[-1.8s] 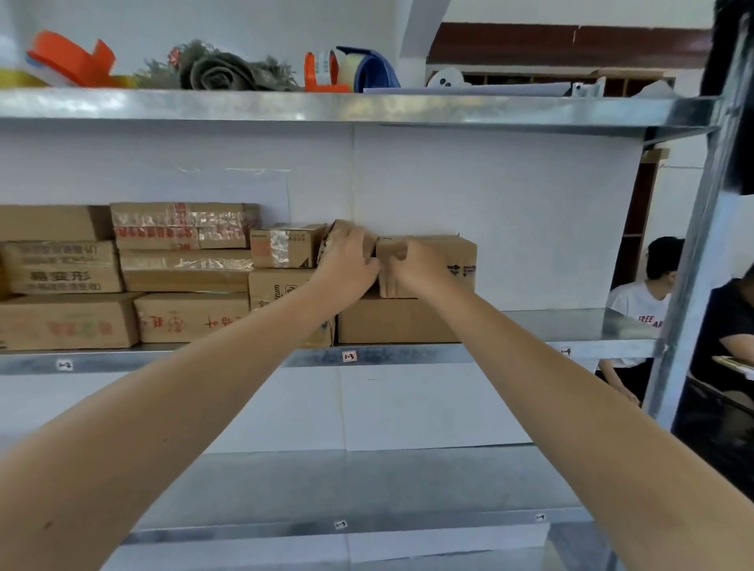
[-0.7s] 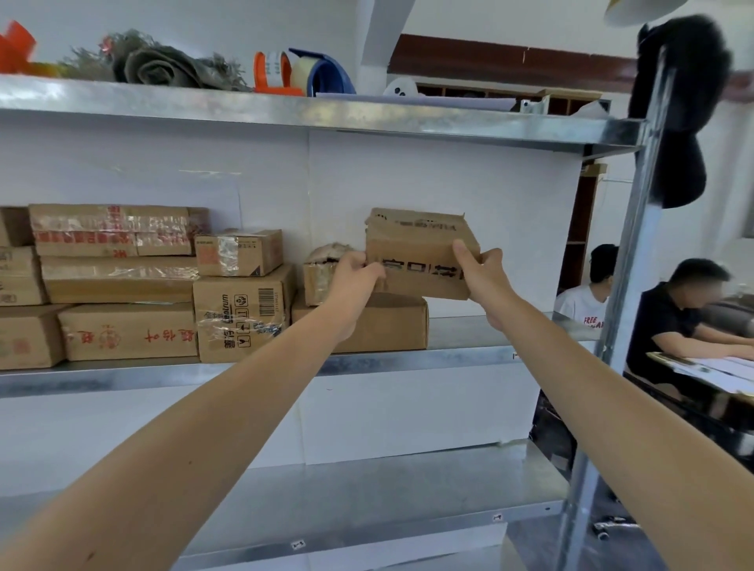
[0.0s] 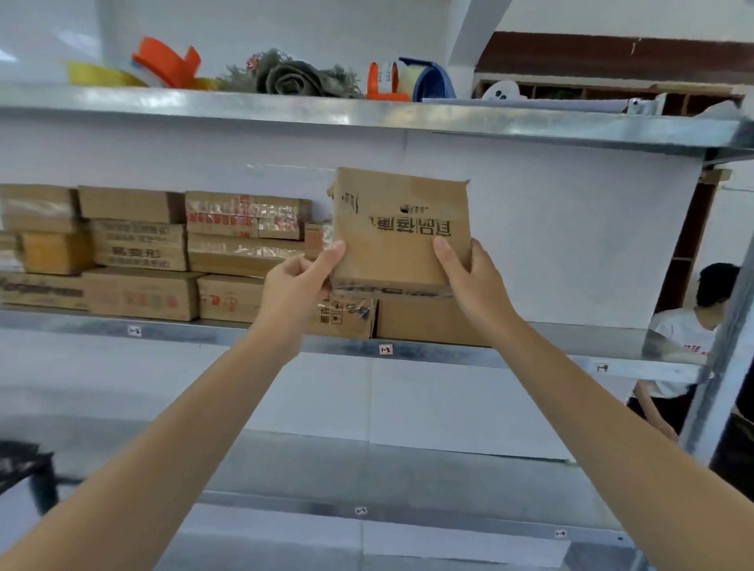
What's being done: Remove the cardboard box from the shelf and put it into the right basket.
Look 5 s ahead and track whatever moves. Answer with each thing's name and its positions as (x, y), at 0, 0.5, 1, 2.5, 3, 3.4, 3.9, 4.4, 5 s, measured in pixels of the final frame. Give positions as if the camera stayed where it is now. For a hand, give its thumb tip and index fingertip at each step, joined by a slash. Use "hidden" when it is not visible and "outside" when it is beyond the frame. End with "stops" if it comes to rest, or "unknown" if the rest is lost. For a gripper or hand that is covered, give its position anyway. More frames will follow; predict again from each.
cardboard box with yellow note: (401, 232) (183, 342) outside outside outside outside outside outside outside
left hand: (342, 243)/(332, 273) (111, 353)/(112, 345) outside outside outside outside outside outside outside
right hand: (439, 233)/(440, 235) (263, 330)/(272, 320) (89, 445)/(101, 411) outside outside outside outside outside outside

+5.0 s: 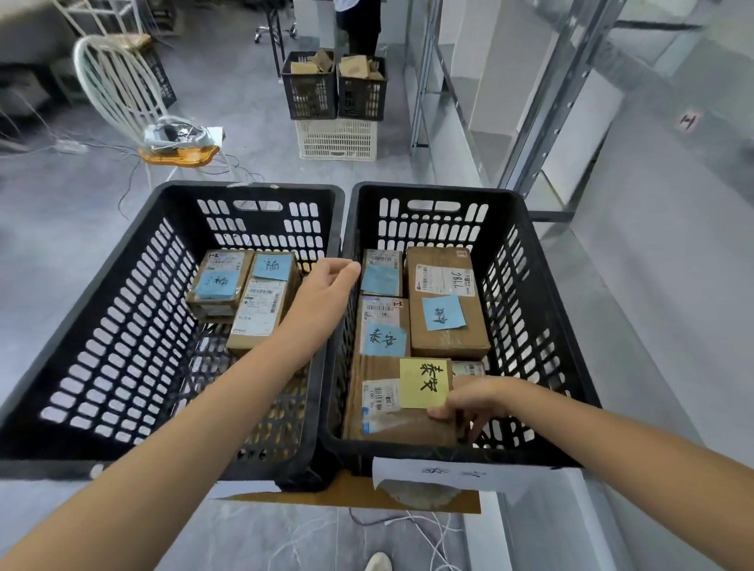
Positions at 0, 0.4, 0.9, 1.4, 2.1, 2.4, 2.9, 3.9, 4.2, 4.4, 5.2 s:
left hand: (361, 263)/(360, 264) (433, 285)/(429, 260) (443, 280)/(449, 226) (486, 462)/(541, 366) unknown
right hand: (432, 417)/(432, 404) (471, 306)/(472, 304) (517, 282)/(532, 252) outside unknown

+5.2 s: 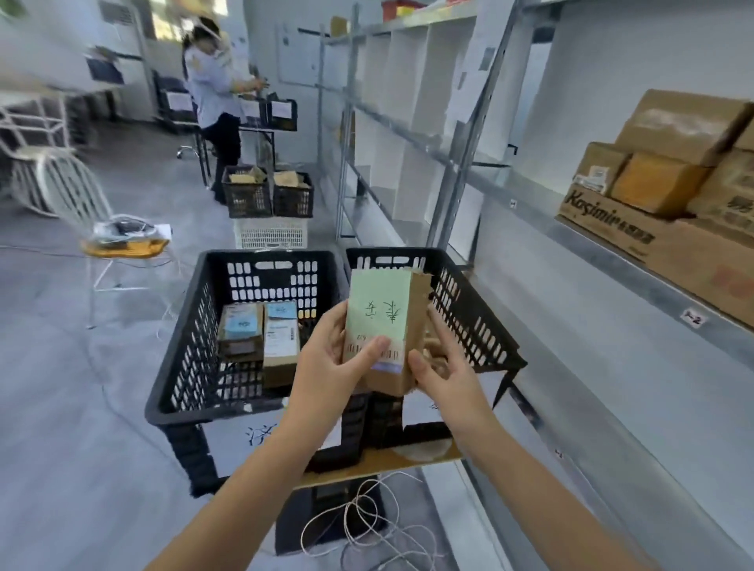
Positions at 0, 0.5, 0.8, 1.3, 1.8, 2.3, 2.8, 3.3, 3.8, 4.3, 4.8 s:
small taped box with green note: (386, 330) (309, 312) (293, 301) (349, 259) (427, 289) (454, 351) (453, 371) (451, 366) (451, 366) (451, 366) hidden
left hand: (384, 342)/(363, 302) (295, 326)/(286, 293) (280, 314)/(273, 285) (329, 266)/(329, 249) (387, 276)/(391, 267) (418, 277)/(420, 269) (425, 288)/(428, 280) (426, 284)/(428, 276) (418, 293)/(418, 282) (452, 303)/(457, 281) (709, 388)/(732, 353)
right hand: (403, 353)/(425, 301) (314, 325)/(331, 296) (301, 311)/(311, 302) (357, 264)/(361, 266) (433, 292)/(432, 295) (462, 357)/(456, 357) (460, 383)/(456, 384) (449, 347)/(463, 348) (444, 290)/(448, 289) (490, 301)/(502, 284) outside

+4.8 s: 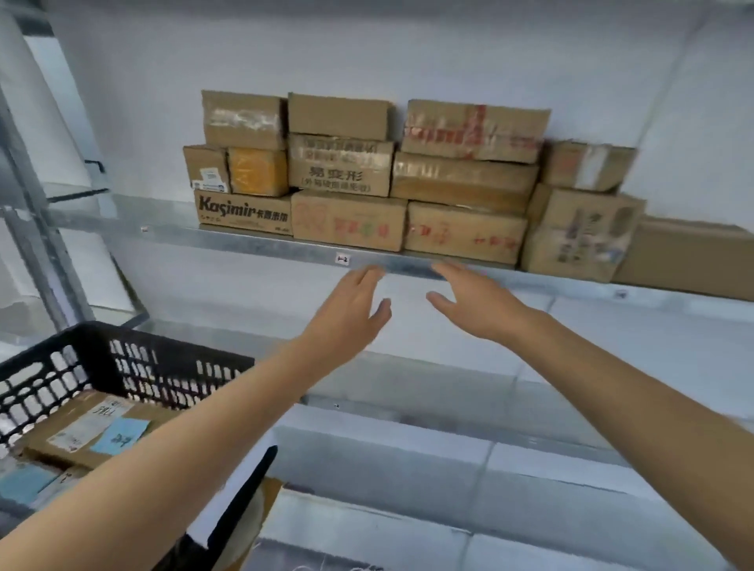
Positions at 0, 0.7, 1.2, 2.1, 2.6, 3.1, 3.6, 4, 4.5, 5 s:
long cardboard box with blue note: (690, 258) (690, 258) (696, 257) (741, 261) outside (651, 415) (445, 462) (311, 452) (186, 485) (5, 562)
left hand: (384, 302)/(378, 272) (713, 272)/(691, 231) (710, 264)/(668, 228) (701, 234)/(700, 268) (749, 309)/(732, 310) (574, 411)/(574, 405) (367, 541)/(372, 507) outside/(211, 563) outside outside
right hand: (425, 291)/(430, 260) outside outside outside outside (751, 439)/(727, 420) (504, 465)/(503, 430) (388, 459)/(398, 417) (297, 373)/(265, 388) (157, 535)/(170, 451)

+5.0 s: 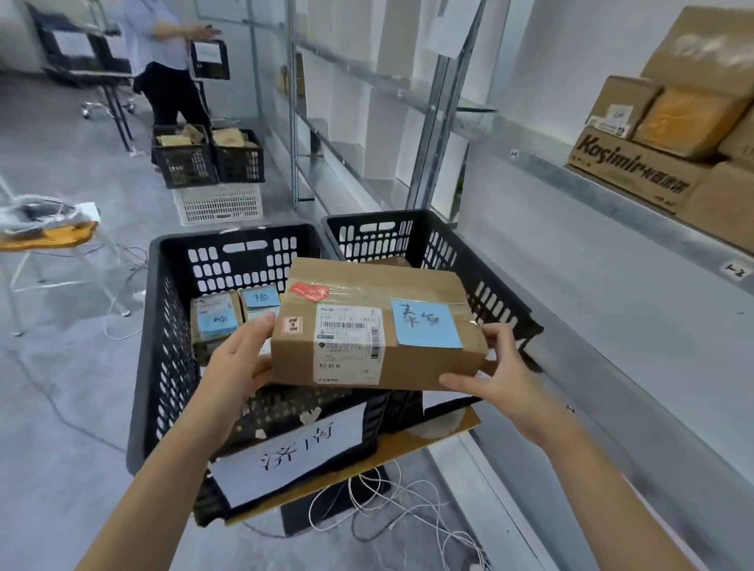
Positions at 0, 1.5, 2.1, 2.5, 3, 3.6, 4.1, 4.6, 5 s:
long cardboard box with blue note: (377, 324) (427, 220) (403, 247) (394, 248) (391, 259) stops
left hand: (272, 314)/(285, 317) (337, 256)/(346, 246) (379, 233)/(379, 224) (382, 233)/(383, 224) (387, 245)/(382, 231) (427, 237)/(419, 212) (477, 234)/(474, 203) (650, 360)/(662, 318) outside
right hand: (437, 380)/(467, 333) (461, 225)/(458, 234) (423, 249)/(420, 257) (409, 250)/(408, 262) (420, 228)/(424, 219) (454, 232)/(452, 221) (517, 241)/(521, 222) (725, 362)/outside outside

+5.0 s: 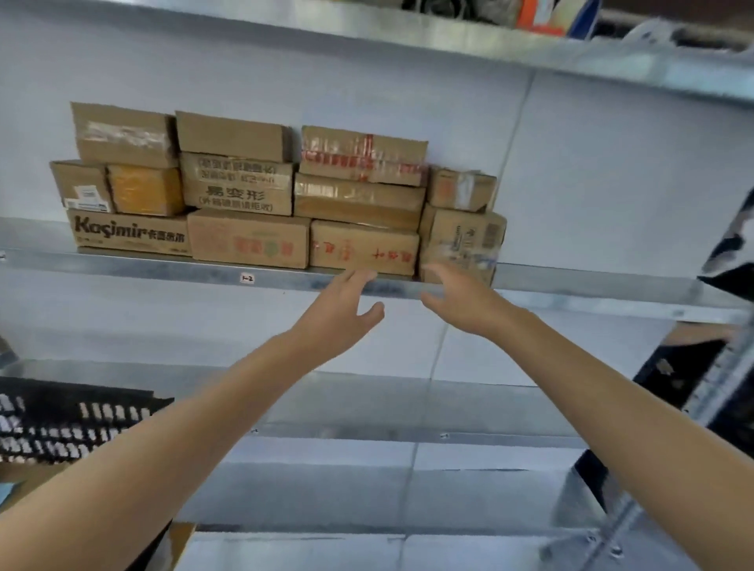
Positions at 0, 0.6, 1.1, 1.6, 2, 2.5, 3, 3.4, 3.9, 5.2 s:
small taped box with pink note: (461, 190) (473, 186) (473, 186) (473, 175) (325, 270) (56, 440) outside outside outside outside
left hand: (379, 303)/(374, 273) (465, 186)/(453, 168) (477, 178)/(459, 173) (452, 171)/(432, 183) (301, 307)/(292, 318) (4, 527)/outside outside outside outside outside
right hand: (419, 291)/(424, 264) (497, 182)/(511, 162) (486, 192)/(483, 183) (513, 196)/(488, 180) (367, 267)/(371, 282) (121, 415)/(92, 403) outside outside outside outside

